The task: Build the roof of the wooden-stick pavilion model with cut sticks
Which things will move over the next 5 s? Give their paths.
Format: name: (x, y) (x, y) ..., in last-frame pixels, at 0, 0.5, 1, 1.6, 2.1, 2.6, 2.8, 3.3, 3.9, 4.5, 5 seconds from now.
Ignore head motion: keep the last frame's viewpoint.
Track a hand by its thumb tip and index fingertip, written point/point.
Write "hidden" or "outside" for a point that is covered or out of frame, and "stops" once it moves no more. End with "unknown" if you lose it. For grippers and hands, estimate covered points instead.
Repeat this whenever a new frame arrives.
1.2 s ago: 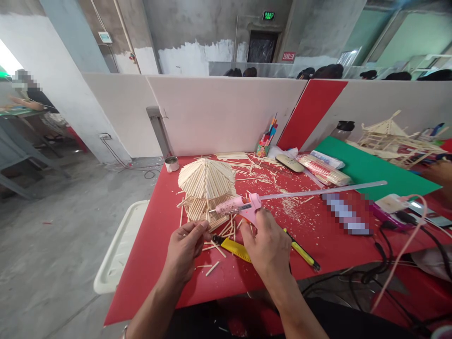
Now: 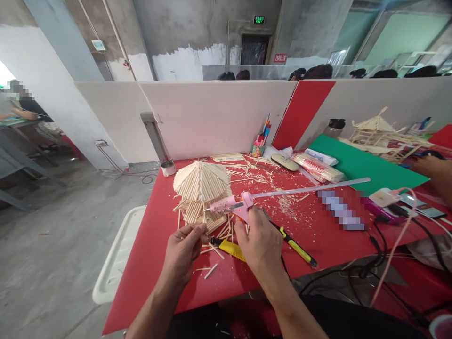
pink hot glue gun: (240, 206) (240, 206) (242, 208) (281, 223) (307, 234) stops
left hand: (207, 223)/(205, 235) (208, 226)/(204, 236) (207, 224)/(205, 235) (202, 222)/(207, 230) (203, 227)/(204, 228) (203, 228)/(205, 231) (203, 231)/(208, 231) (203, 232)/(212, 230) (202, 230)/(210, 233) (200, 233)/(205, 232) (204, 237)/(202, 221)

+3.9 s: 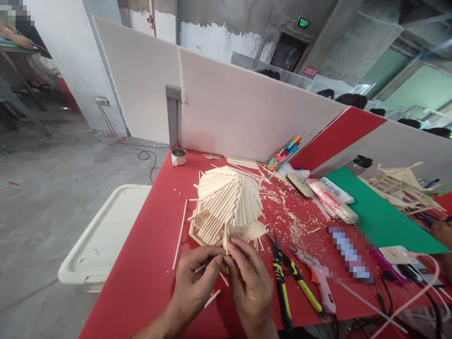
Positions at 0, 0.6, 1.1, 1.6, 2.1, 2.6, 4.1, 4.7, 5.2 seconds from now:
left hand: (223, 255)/(231, 260) (220, 257)/(226, 258) (222, 261)/(221, 240) (219, 262)/(223, 239) (214, 258)/(219, 240) stops

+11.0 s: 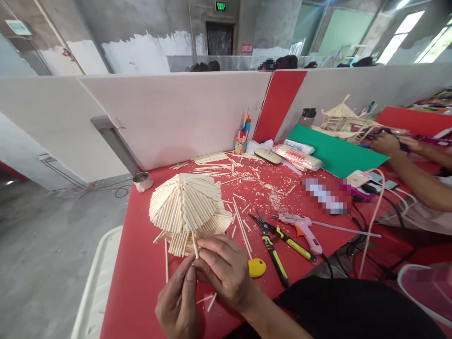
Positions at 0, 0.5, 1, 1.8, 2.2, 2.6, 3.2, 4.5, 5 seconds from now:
left hand: (191, 272)/(190, 258) (190, 272)/(189, 257) (192, 272)/(192, 257) (193, 279)/(196, 261) (192, 278)/(193, 259) (192, 279)/(191, 260) (194, 280)/(190, 262) (197, 280)/(189, 251) (198, 279)/(191, 251)
right hand: (201, 261)/(194, 251) (201, 260)/(194, 252) (201, 261)/(194, 253) (202, 267)/(195, 263) (203, 267)/(195, 261) (205, 266)/(199, 259) stops

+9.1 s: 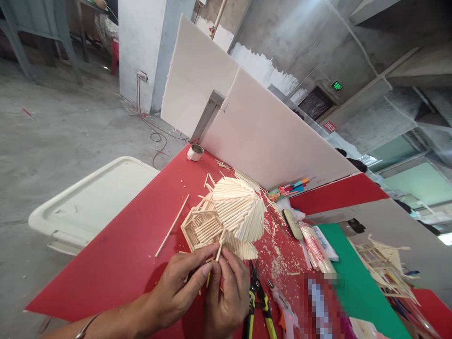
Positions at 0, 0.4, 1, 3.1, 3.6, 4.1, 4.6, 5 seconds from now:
short wooden stick: (220, 246) (220, 246) (220, 245) (223, 241) (223, 241) (223, 241) (231, 246) (231, 248)

